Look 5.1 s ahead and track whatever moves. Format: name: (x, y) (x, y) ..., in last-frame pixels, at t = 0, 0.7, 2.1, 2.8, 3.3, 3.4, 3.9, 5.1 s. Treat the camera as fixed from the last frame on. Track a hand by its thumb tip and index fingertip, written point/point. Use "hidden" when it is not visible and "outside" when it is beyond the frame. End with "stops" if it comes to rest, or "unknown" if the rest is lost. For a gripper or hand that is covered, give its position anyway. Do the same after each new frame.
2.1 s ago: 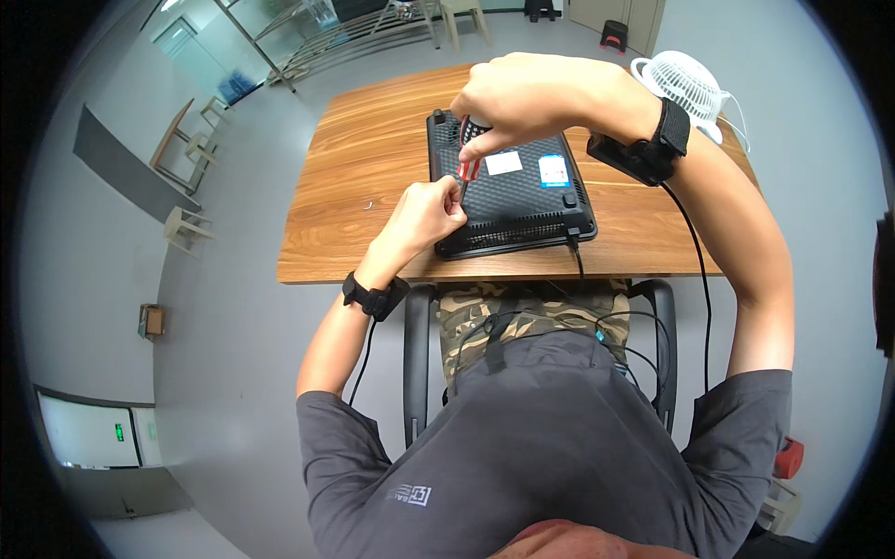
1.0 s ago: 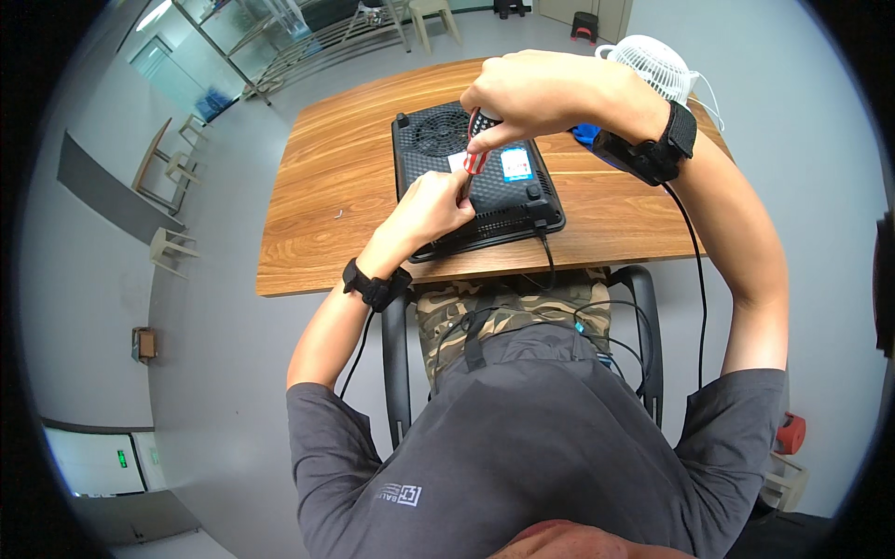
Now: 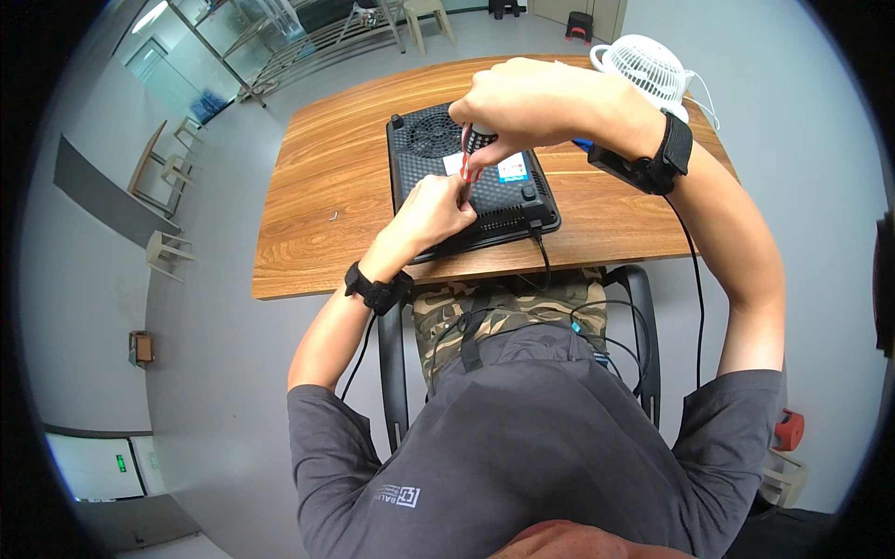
red, white and black screwdriver: (471, 158) (563, 149) (558, 168) (560, 168) (552, 162) (555, 167) stops
left hand: (465, 204)/(461, 200) (558, 204)/(555, 198) (556, 195)/(553, 176) (568, 184)/(558, 166) (564, 191)/(557, 171) (564, 189)/(557, 166) (563, 187)/(562, 171) (563, 194)/(558, 178)
right hand: (481, 166)/(491, 125) (543, 146)/(564, 106) (545, 164)/(573, 140) (550, 156)/(589, 139) (543, 167)/(590, 154) (541, 160)/(584, 149) (551, 161)/(585, 144) (548, 173)/(583, 151)

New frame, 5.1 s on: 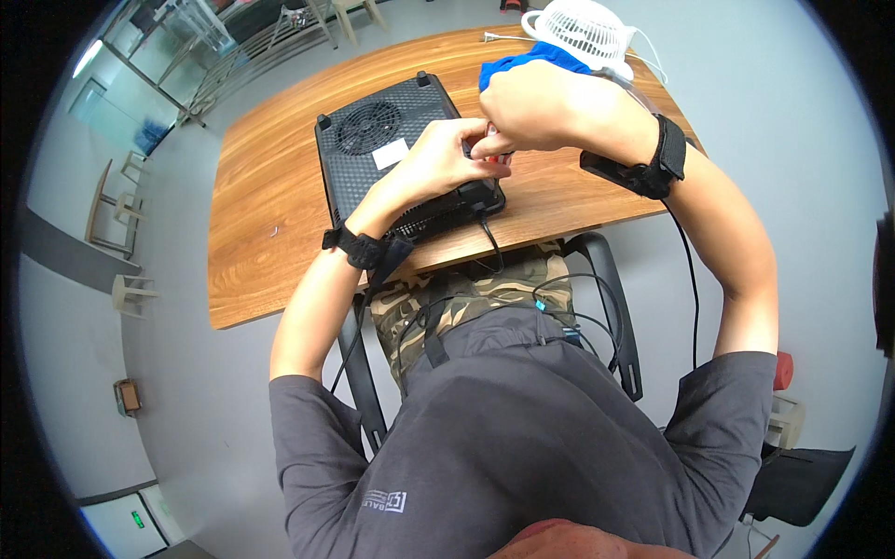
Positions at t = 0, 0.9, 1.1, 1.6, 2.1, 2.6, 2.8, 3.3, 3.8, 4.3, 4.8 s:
red, white and black screwdriver: (498, 148) (485, 145) (484, 155) (495, 152) (493, 149) (491, 151) (498, 149) (495, 158) (480, 73) (425, 79) (404, 86)
left hand: (505, 171)/(498, 154) (498, 166)/(483, 148) (497, 174)/(489, 158) (489, 165)/(484, 144) (422, 184)/(425, 149) (422, 188)/(426, 151) (421, 187)/(425, 150) (413, 185)/(419, 156) (344, 161)/(344, 145) (293, 212)/(293, 197) (294, 229)/(292, 224)
right hand: (484, 151)/(522, 121) (487, 146)/(486, 123) (471, 152)/(503, 132) (481, 147)/(493, 120) (486, 146)/(497, 114) (484, 144)/(502, 111) (493, 149)/(511, 122) (474, 151)/(520, 128) (487, 64)/(531, 54) (419, 73)/(435, 80) (398, 78)/(423, 81)

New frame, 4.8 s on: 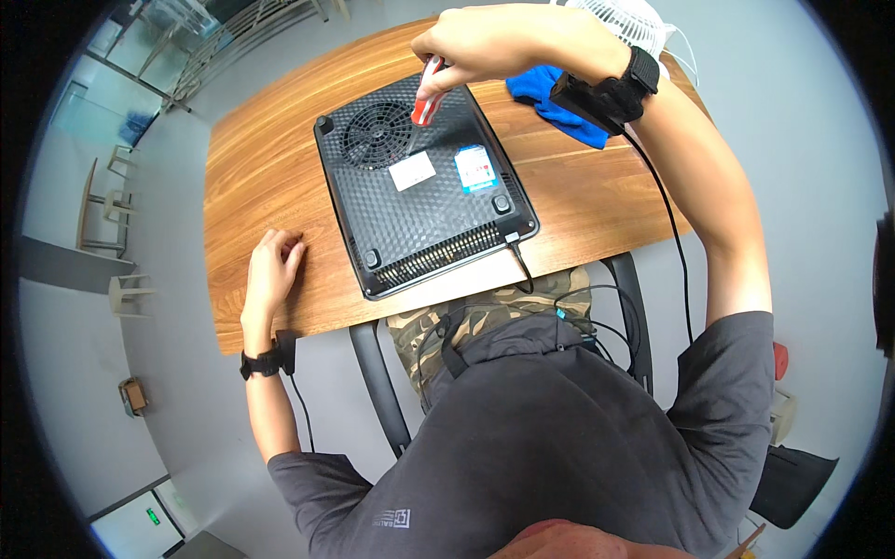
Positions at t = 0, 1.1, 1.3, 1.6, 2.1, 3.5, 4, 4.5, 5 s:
red, white and black screwdriver: (428, 98) (423, 90) (424, 85) (431, 67) (411, 67) (432, 66) (433, 52) (436, 0) (429, 8)
small metal screw: hidden hidden hidden hidden (375, 137) (396, 125) hidden hidden hidden
left hand: (297, 247)/(294, 241) (282, 254)/(278, 248) (283, 251)/(281, 243) (284, 234)/(284, 227) (375, 157)/(368, 153) (398, 144)/(391, 140) (413, 123)/(403, 119) (434, 64)/(422, 63) (451, 63)/(433, 71)
right hand: (422, 91)/(450, 89) (419, 87)/(443, 60) (422, 84)/(448, 57) (427, 63)/(454, 42) (413, 64)/(438, 41) (437, 67)/(459, 42) (424, 50)/(458, 28) outside (408, 2)/outside

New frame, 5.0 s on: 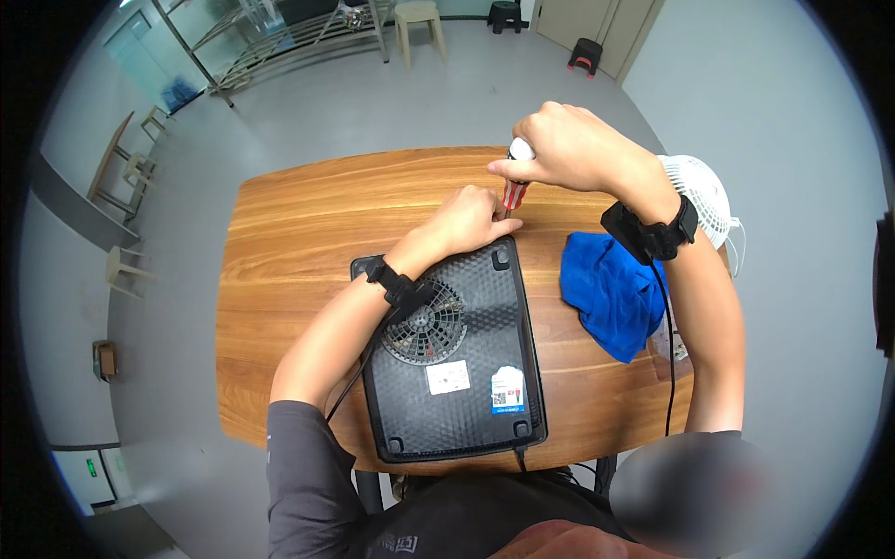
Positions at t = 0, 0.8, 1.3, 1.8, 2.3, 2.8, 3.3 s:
red, white and black screwdriver: (516, 182) (519, 191) (519, 196) (518, 197) (512, 207) (515, 201) (519, 201)
right hand: (496, 168)/(544, 158) (498, 179)/(544, 165) (498, 185)/(543, 170) (495, 184)/(536, 175) (499, 198)/(517, 170) (496, 189)/(525, 178) (500, 190)/(527, 177)

